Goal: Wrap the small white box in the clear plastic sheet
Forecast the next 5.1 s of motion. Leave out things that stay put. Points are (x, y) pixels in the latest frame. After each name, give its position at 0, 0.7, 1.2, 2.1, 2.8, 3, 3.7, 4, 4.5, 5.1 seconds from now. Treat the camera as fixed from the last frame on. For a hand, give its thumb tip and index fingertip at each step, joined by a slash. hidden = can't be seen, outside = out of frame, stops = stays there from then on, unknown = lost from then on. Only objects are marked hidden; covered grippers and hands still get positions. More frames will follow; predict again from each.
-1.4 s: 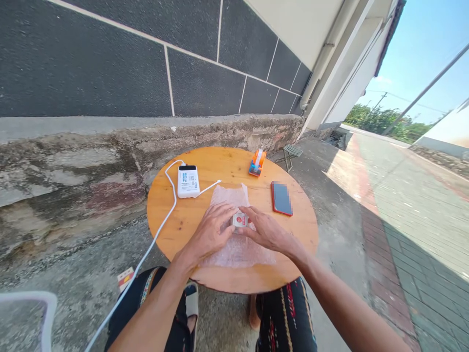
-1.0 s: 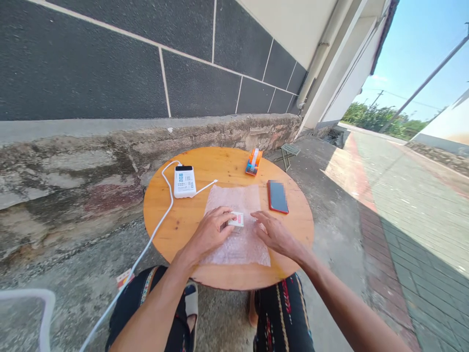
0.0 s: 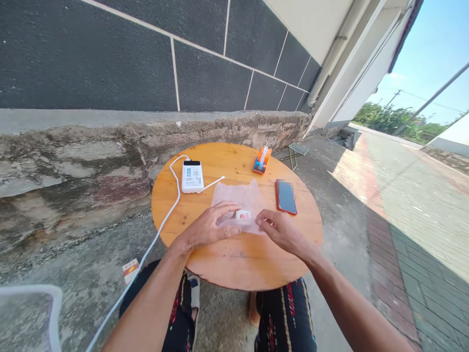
left hand: (240, 229)/(245, 209) (236, 212)/(237, 213) (235, 215)/(237, 216) (235, 209)/(236, 203) (250, 230)/(252, 232) (250, 230)/(253, 231) (223, 219)/(216, 211) (222, 225)/(213, 233) (236, 222)/(222, 216) (239, 216)/(233, 225)
right hand: (260, 221)/(259, 227) (253, 212)/(254, 216) (253, 218)/(253, 221) (253, 219)/(250, 214) (261, 216)/(256, 213) (256, 224)/(249, 224) stops

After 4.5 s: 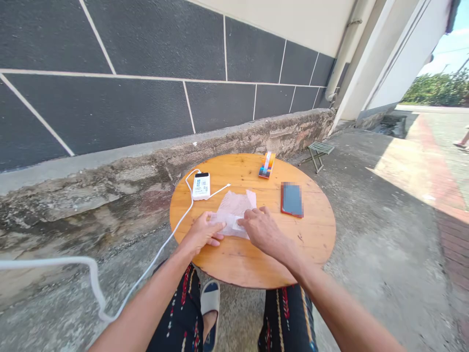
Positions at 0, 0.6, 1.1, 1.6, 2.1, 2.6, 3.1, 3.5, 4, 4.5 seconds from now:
left hand: (229, 222)/(220, 218) (234, 218)/(230, 226) (233, 220)/(231, 223) (231, 209)/(233, 221) (226, 213)/(222, 222) (220, 213)/(220, 223) (229, 218)/(229, 220) (239, 222)/(241, 225) (235, 230)/(243, 228) (236, 228)/(243, 228)
right hand: (250, 225)/(245, 229) (249, 225)/(243, 228) (250, 225)/(244, 228) (247, 225)/(244, 229) (248, 225)/(232, 222) (241, 228)/(235, 226) (244, 225)/(234, 217) (247, 222)/(245, 216) (245, 226)/(240, 214) (244, 223)/(239, 212)

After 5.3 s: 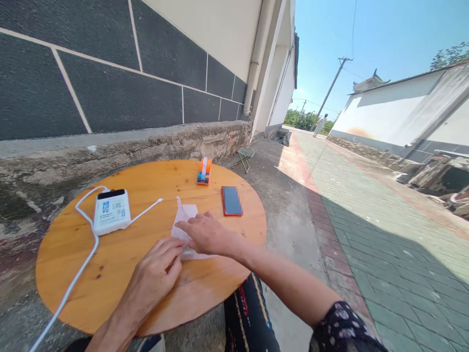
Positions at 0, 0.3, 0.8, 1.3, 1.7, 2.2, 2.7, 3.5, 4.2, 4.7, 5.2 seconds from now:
clear plastic sheet: (187, 225) (187, 225) (191, 235) (189, 235) (188, 234) (195, 228) (195, 229) (192, 229) (185, 228) (178, 228) (180, 228)
left hand: (176, 255)/(186, 252) (177, 255)/(187, 253) (176, 256)/(188, 254) (177, 257)/(188, 252) (179, 256)/(190, 252) (190, 261)/(200, 244) (196, 265)/(198, 257) (195, 263)/(198, 253) (184, 257)/(192, 253) (174, 264)/(184, 247) (171, 255)/(180, 252)
right hand: (185, 242)/(179, 227) (183, 242)/(179, 227) (203, 226)/(195, 219) (207, 233)/(203, 232) (195, 230)/(204, 239) (211, 233)/(213, 234) (210, 239)/(212, 241) (202, 234)/(208, 239) (190, 232)/(196, 235) (186, 240)/(183, 232) (183, 249)/(185, 223)

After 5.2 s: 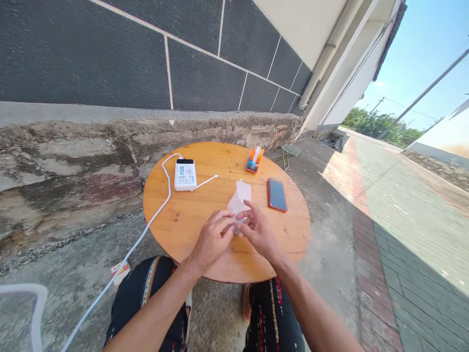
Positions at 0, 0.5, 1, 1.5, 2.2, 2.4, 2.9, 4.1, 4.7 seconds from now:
left hand: (231, 225)/(238, 226) (233, 223)/(239, 225) (234, 222)/(240, 226) (236, 224)/(242, 229) (238, 223)/(240, 219) (235, 224)/(241, 217) (236, 223)/(243, 217) (234, 225)/(246, 219) (238, 228)/(244, 225)
right hand: (239, 224)/(243, 203) (243, 223)/(245, 204) (244, 230)/(251, 211) (249, 225)/(253, 212) (246, 230)/(248, 206) (253, 228)/(251, 209) (255, 209)/(247, 209) (249, 197)/(244, 200) (251, 230)/(243, 219)

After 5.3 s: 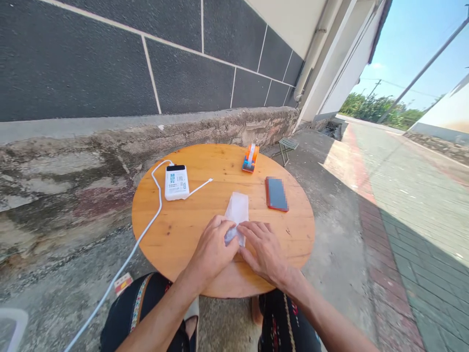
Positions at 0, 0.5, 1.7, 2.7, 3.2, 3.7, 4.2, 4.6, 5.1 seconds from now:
small white box: (235, 236) (236, 236) (234, 229) (231, 224) (231, 216) (233, 230) stops
clear plastic sheet: (237, 217) (236, 219) (233, 218) (232, 221) (232, 217) (233, 228) stops
left hand: (231, 237)/(238, 229) (231, 236)/(237, 230) (230, 238)/(241, 221) (226, 237)/(234, 217) (226, 217)/(228, 203) (232, 235)/(233, 224) stops
right hand: (240, 247)/(235, 231) (241, 247)/(236, 233) (241, 224)/(237, 229) (234, 234)/(239, 229) (231, 217)/(233, 207) (237, 220)/(235, 225) (233, 215)/(237, 215) (230, 206)/(231, 195) (234, 200)/(233, 194)

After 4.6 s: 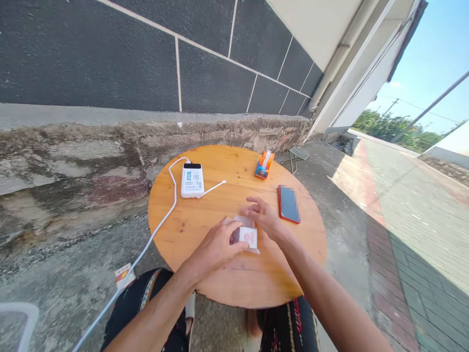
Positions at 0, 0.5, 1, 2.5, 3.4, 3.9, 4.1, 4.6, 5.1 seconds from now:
small white box: (248, 238) (248, 236) (247, 233) (250, 231) stops
left hand: (245, 242)/(246, 234) (245, 241)/(246, 232) (246, 240)/(244, 224) (249, 239)/(253, 217) (245, 238)/(250, 213) (236, 243)/(244, 211) (234, 242)/(237, 208) (244, 238)/(247, 210) (229, 221)/(230, 207)
right hand: (244, 211)/(246, 200) (250, 206)/(249, 200) (256, 223)/(253, 215) (256, 243)/(258, 218) (260, 248)/(255, 225) (277, 236)/(281, 218) (264, 242)/(271, 216) (258, 244)/(265, 216) (272, 235)/(273, 218)

